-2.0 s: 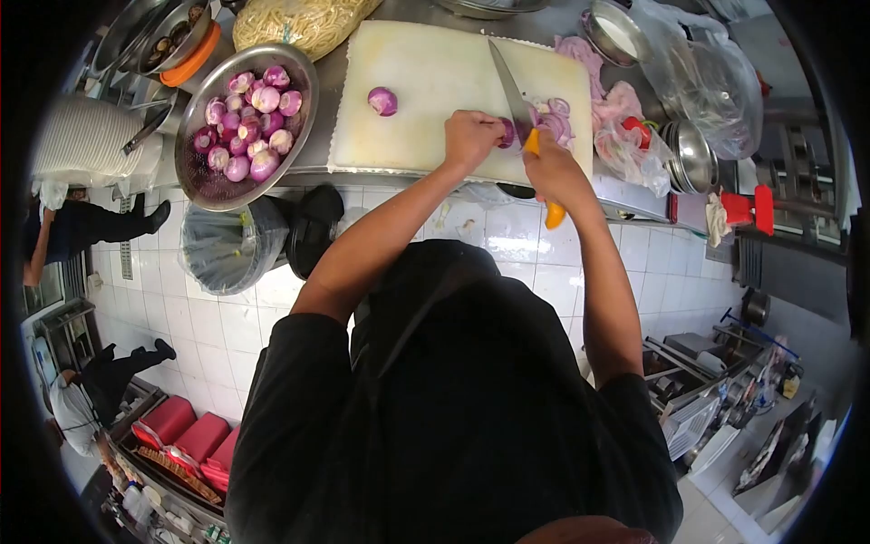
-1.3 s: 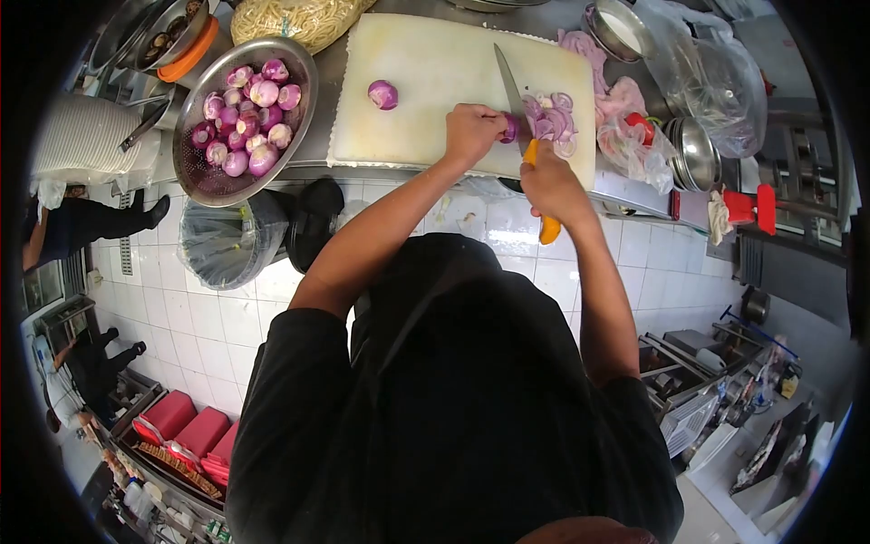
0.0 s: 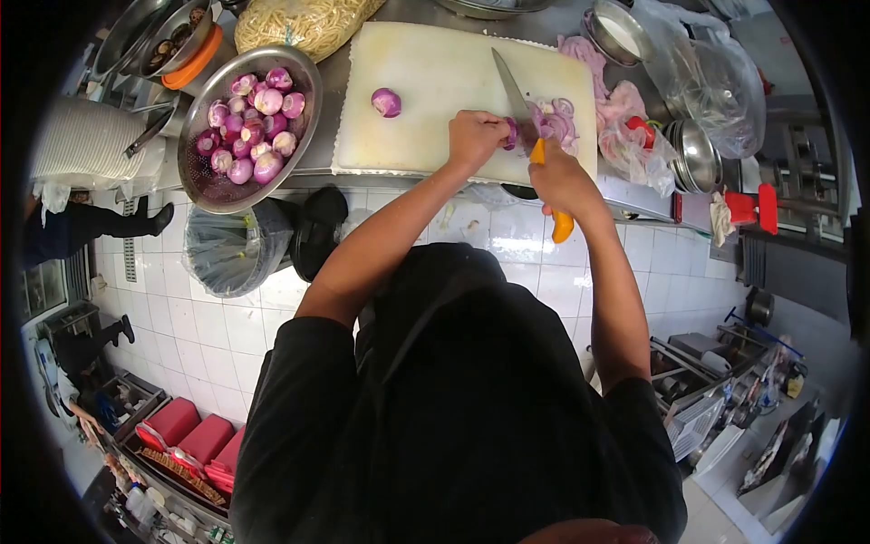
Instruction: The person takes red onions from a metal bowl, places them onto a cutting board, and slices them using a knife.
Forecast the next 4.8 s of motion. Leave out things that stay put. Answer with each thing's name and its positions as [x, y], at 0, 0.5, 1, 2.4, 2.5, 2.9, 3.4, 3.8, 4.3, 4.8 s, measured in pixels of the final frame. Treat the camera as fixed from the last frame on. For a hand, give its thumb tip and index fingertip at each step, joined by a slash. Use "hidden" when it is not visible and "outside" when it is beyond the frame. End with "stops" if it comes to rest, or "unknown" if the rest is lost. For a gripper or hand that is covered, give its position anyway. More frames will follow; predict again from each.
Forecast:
knife with orange handle: [529, 132] [518, 127] [525, 136] [525, 128] [531, 133] [527, 135] [534, 135] [534, 144] [522, 129] [502, 144]
left hand: [506, 125]/[505, 125] [506, 126]/[505, 126] [506, 128]/[505, 127] [508, 124]/[505, 129] [509, 127]/[506, 131] [508, 126]/[507, 132] [509, 126]/[507, 129] [509, 125]/[507, 131] [511, 128]/[509, 128] [384, 100]/[380, 85]
right hand: [537, 164]/[543, 156] [518, 157]/[528, 149] [534, 171]/[536, 164] [531, 160]/[538, 152] [538, 166]/[543, 156] [533, 168]/[538, 163] [542, 165]/[544, 156] [543, 179]/[543, 170] [527, 159]/[530, 154] [506, 172]/[517, 165]

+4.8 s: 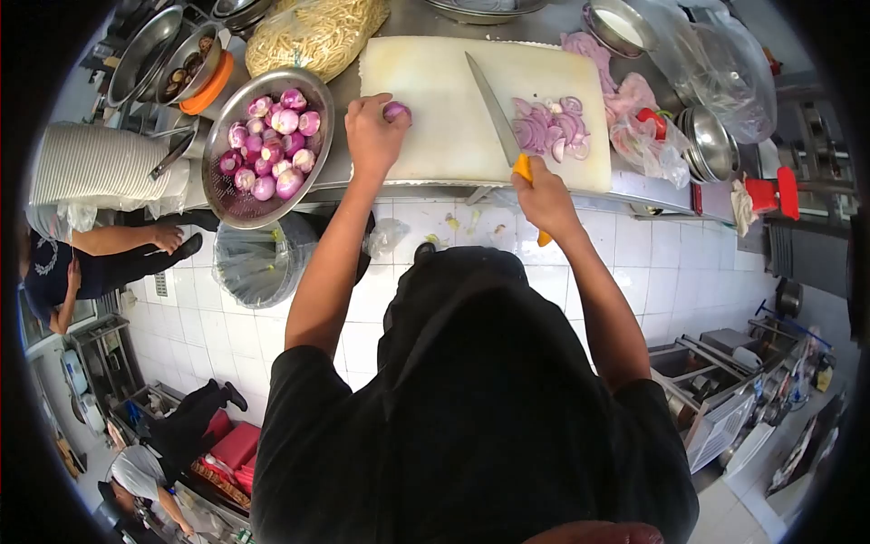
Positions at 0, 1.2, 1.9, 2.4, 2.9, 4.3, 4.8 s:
knife with orange handle: [513, 147] [530, 128] [521, 128] [529, 131] [518, 129] stops
red onion half: [396, 114] [506, 132] stops
left hand: [394, 113]/[389, 99] [505, 136]/[504, 125] [508, 132]/[503, 123] [507, 134]/[504, 123] [507, 131]/[504, 123] [500, 128]/[499, 128] [500, 128]/[500, 129]
right hand: [517, 174]/[529, 167] [532, 155]/[542, 154] [525, 157]/[533, 153] [534, 158]/[541, 154] [521, 161]/[530, 152] stops

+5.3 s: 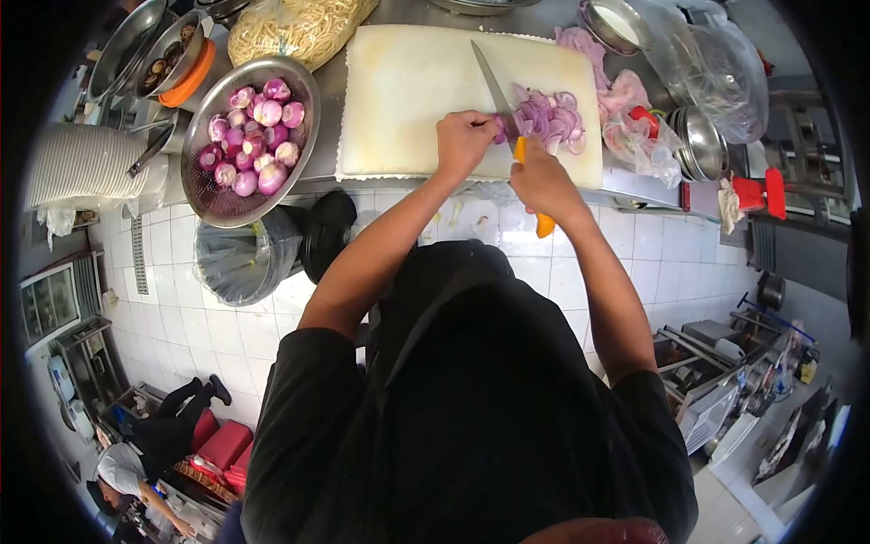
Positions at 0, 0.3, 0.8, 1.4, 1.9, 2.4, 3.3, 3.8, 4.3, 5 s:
knife with orange handle: [514, 132] [518, 123] [510, 118] [505, 126] [514, 132] [507, 119] [509, 132] [524, 114] [516, 132] [495, 142]
peeled red onion: hidden hidden hidden hidden hidden hidden hidden hidden [230, 166] [303, 127]
left hand: [492, 121]/[490, 124] [492, 123]/[491, 124] [494, 120]/[493, 124] [493, 122]/[491, 127] [494, 121]/[492, 127] [493, 121]/[492, 125] [492, 121]/[491, 125] [504, 127]/[499, 123] [259, 160]/[242, 157] [320, 136]/[297, 115]
right hand: [518, 163]/[525, 152] [525, 158]/[531, 147] [516, 145]/[522, 135] [510, 159]/[518, 145] [524, 169]/[528, 156] [512, 146]/[518, 138] [511, 167]/[520, 157] [531, 145]/[539, 136] [523, 166]/[528, 158] [503, 174]/[512, 168]

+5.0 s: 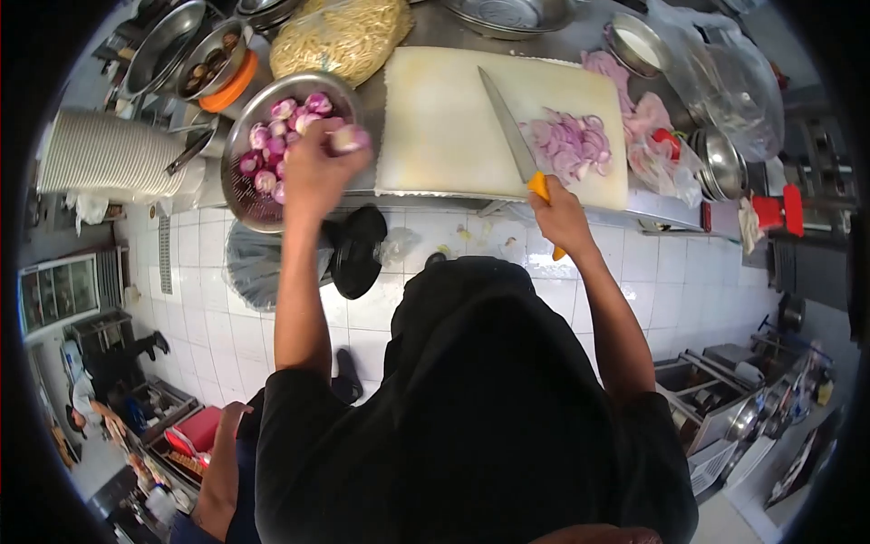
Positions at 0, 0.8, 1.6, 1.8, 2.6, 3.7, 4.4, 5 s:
knife with orange handle: [527, 163] [541, 147] [527, 141] [530, 141] [581, 163] [541, 149] [528, 137] [529, 135]
peeled red onion: [348, 140] [511, 133] [511, 138] [517, 141] [536, 132] [515, 143] stops
left hand: [365, 150]/[343, 129] [513, 142]/[508, 125] [514, 148]/[508, 132] [524, 153]/[516, 131] [528, 143]/[542, 131] [515, 145]/[514, 138] stops
right hand: [535, 194]/[543, 189] [546, 173]/[556, 167] [531, 167]/[541, 160] [535, 170]/[542, 164] [581, 193]/[584, 195] [541, 169]/[550, 161] [531, 161]/[539, 155] [528, 162]/[539, 159]

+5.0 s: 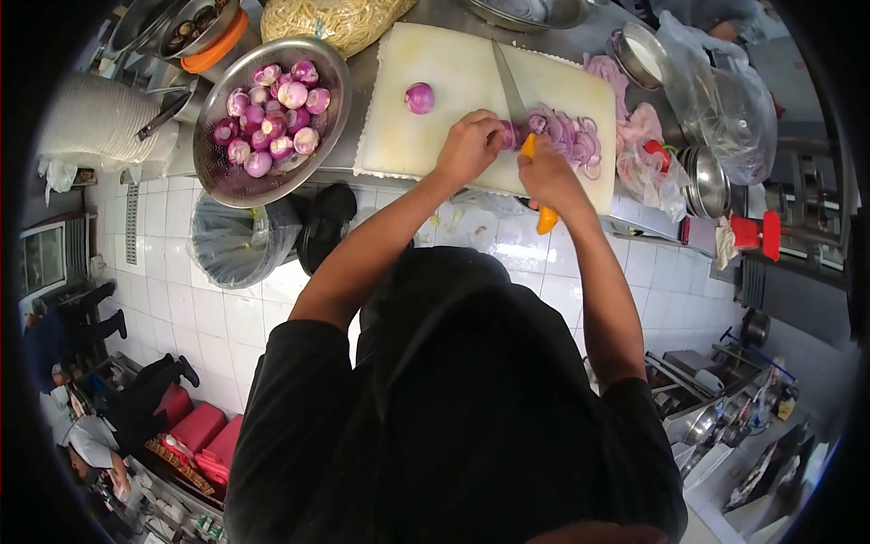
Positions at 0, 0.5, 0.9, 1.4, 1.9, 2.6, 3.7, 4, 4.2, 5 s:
red onion half: [419, 98] [419, 98] [419, 98] [419, 98] [419, 98] [419, 98] [419, 98] [419, 98] [419, 98] [489, 132]

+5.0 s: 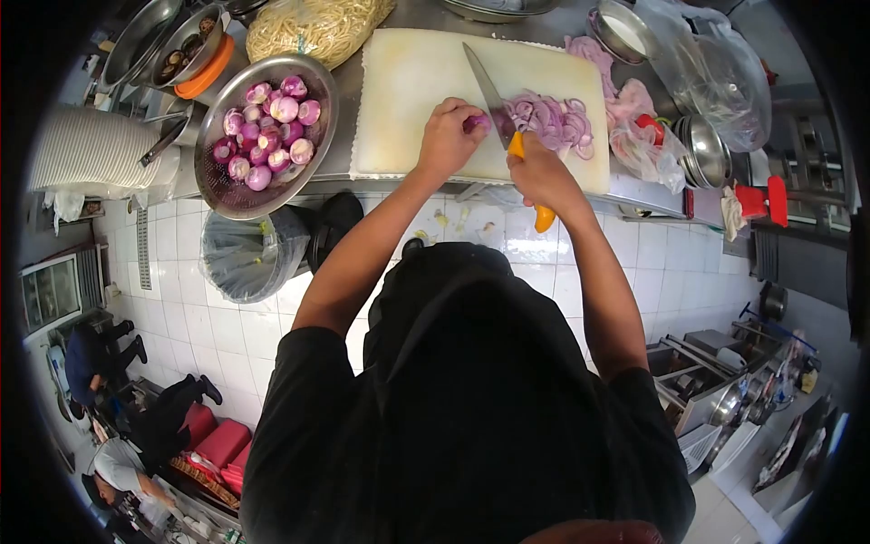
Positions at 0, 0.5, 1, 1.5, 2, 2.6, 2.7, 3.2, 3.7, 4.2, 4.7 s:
knife with orange handle: [508, 131] [495, 122] [503, 119] [491, 121] [495, 119] [513, 120] [511, 120] [504, 126] [493, 118] stops
left hand: [483, 125]/[480, 112] [474, 118]/[476, 111] [472, 114]/[473, 110] [471, 114]/[472, 110] [470, 118]/[471, 113] [471, 127]/[484, 120] [464, 120]/[468, 114] [471, 116]/[470, 117] stops
right hand: [512, 156]/[518, 151] [499, 148]/[507, 139] [506, 143]/[514, 137] [493, 149]/[501, 141] [497, 147]/[505, 134] [522, 149]/[529, 137] [519, 151]/[526, 137] [506, 151]/[516, 143] [496, 148]/[505, 137] stops

